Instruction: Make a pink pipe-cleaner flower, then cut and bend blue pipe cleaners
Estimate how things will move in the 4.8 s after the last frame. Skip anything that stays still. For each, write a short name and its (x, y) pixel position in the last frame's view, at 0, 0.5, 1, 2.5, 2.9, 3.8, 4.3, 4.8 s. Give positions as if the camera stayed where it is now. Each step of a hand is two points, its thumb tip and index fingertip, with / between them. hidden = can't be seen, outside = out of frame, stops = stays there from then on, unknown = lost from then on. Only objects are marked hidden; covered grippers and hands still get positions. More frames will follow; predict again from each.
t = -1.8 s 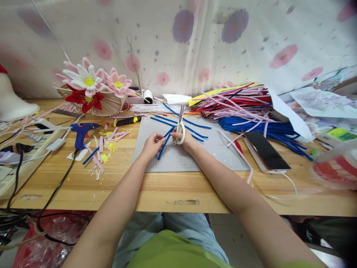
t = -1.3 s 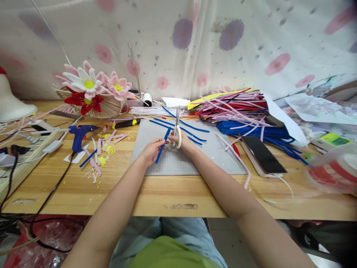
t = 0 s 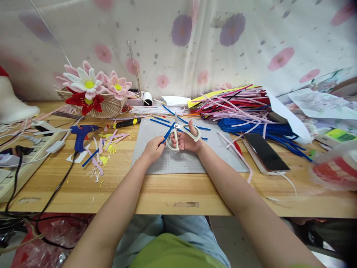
white-handled scissors: (180, 132) (182, 132) (198, 125) (204, 135) stops
blue pipe cleaner: (167, 135) (167, 131) hidden (153, 141) stops
blue pipe cleaner: (166, 124) (166, 124) (166, 124) (174, 126) (171, 116) (166, 128) (174, 135) (175, 135)
left hand: (164, 144)/(164, 147) (159, 138)/(157, 145) unknown
right hand: (188, 120)/(173, 137) (188, 120)/(177, 137) (204, 114)/(188, 131) (179, 133)/(177, 132) (183, 123)/(179, 131) (166, 134)/(164, 137) (178, 126)/(180, 130) (182, 125)/(183, 130)

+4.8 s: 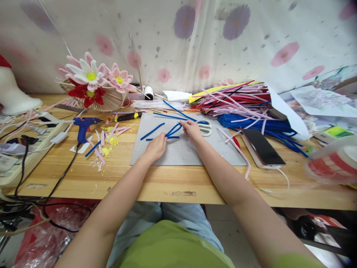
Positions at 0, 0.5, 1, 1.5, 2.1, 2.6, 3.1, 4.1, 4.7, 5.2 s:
white-handled scissors: (203, 128) (197, 126) (193, 118) (175, 132) (177, 129) (181, 127) (186, 129) (193, 132) stops
blue pipe cleaner: (175, 129) (166, 133) (159, 127) (158, 121) (164, 123) (168, 124) (166, 129) (161, 131) stops
left hand: (166, 138)/(166, 139) (157, 135)/(155, 140) (152, 132)/(151, 133) (151, 129)/(150, 130) (157, 131)/(156, 132) (160, 132)/(160, 133) (160, 134)/(158, 130) (145, 127)/(148, 129) (145, 127)/(147, 128) (147, 130)/(145, 124)
right hand: (183, 119)/(183, 125) (199, 130)/(199, 124) (190, 117)/(190, 120) (180, 122)/(168, 136) (185, 118)/(170, 131) (188, 116)/(175, 128) unknown

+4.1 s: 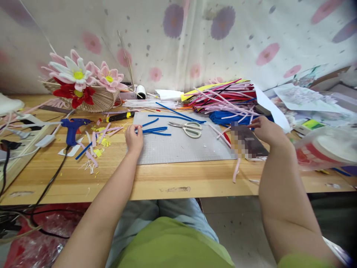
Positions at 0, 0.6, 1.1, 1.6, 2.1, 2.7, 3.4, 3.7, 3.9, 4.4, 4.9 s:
white-handled scissors: (189, 129) (189, 129) (189, 129) (189, 129) (189, 129) (189, 129) (189, 129) (189, 129) (186, 129) (187, 128) (176, 128)
blue pipe cleaner: (172, 117) (172, 117) (172, 117) (163, 109) (156, 113) (147, 117) (149, 121) (155, 123) (155, 123) (157, 128) (154, 124)
left hand: (138, 127)/(141, 128) (139, 127)/(140, 128) (141, 129)/(138, 124) (140, 129)/(137, 118) (140, 126)/(142, 126) (152, 128)/(154, 125) (156, 132)/(157, 134) (153, 132)/(154, 133) (152, 134)/(152, 133) (157, 136)/(153, 136) (151, 132)/(150, 132)
right hand: (256, 132)/(250, 123) (258, 136)/(247, 130) (200, 118)/(197, 117) (181, 112)/(179, 110) (173, 111)/(174, 113) (150, 128)/(148, 131) (152, 133)/(146, 135) (161, 125)/(158, 123) (190, 125)/(188, 121) (193, 132)/(192, 129) (182, 119)/(173, 132)

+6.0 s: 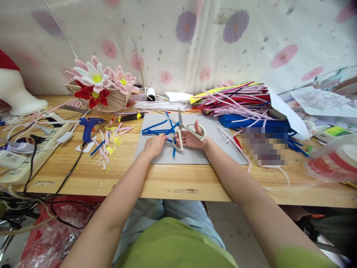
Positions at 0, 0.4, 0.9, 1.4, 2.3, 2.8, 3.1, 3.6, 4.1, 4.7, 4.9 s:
white-handled scissors: (185, 130) (187, 129) (188, 130) (202, 125) (202, 128) (207, 132) stops
blue pipe cleaner: (172, 129) (173, 128) (172, 128) (163, 129) (158, 123) hidden hidden hidden hidden hidden hidden
blue pipe cleaner: (173, 133) (173, 133) (173, 133) (173, 133) (173, 133) (173, 133) (172, 132) (183, 129) (178, 127) (163, 117) (162, 120)
left hand: (166, 136)/(165, 139) (168, 137)/(167, 140) (166, 136)/(165, 139) (159, 133)/(156, 127) (159, 134)/(160, 130) (152, 130)/(153, 131) (150, 131)/(153, 132) (152, 129)/(153, 130) (161, 131)/(163, 128) (161, 129)/(165, 129) (162, 130)/(166, 130)
right hand: (194, 119)/(177, 136) (194, 118)/(177, 133) (188, 120)/(182, 135) (198, 126)/(202, 126) (203, 131)/(208, 130) (203, 128)/(208, 124) (177, 126)/(178, 125) (182, 125)/(182, 122) (173, 126)/(169, 125) (169, 121)/(171, 124) (167, 124)/(169, 127)

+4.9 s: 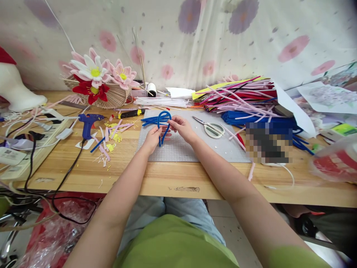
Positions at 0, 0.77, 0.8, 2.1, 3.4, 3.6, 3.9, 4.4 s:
white-handled scissors: (210, 128) (210, 128) (210, 128) (183, 133) (188, 127) (187, 128) (186, 128) (204, 123)
blue pipe cleaner: (165, 116) (163, 120) (163, 121) (159, 123) (175, 124) (174, 124) (173, 124) (162, 124)
left hand: (163, 127)/(167, 127) (163, 128)/(163, 130) (162, 129)/(162, 130) (156, 131)/(152, 131) (169, 133)/(168, 133) (168, 133)/(168, 134) (167, 133)/(167, 133) (157, 129)/(157, 120)
right hand: (168, 120)/(170, 124) (181, 119)/(181, 119) (186, 119)/(186, 119) (185, 120)/(174, 136) (191, 116)/(179, 128) (191, 116)/(180, 130) (188, 117)/(180, 131) (204, 126)/(207, 123)

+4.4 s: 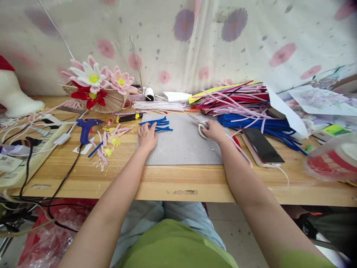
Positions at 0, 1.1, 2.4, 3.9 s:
bunch of blue pipe cleaners: hidden (225, 120) (155, 123) (162, 134)
left hand: (155, 133)/(155, 124) (148, 130)/(152, 126) (157, 128)/(158, 128) (164, 131)/(166, 130)
right hand: (201, 129)/(204, 126) (227, 117)/(224, 115) (156, 142)/(150, 139) (161, 128)/(156, 130)

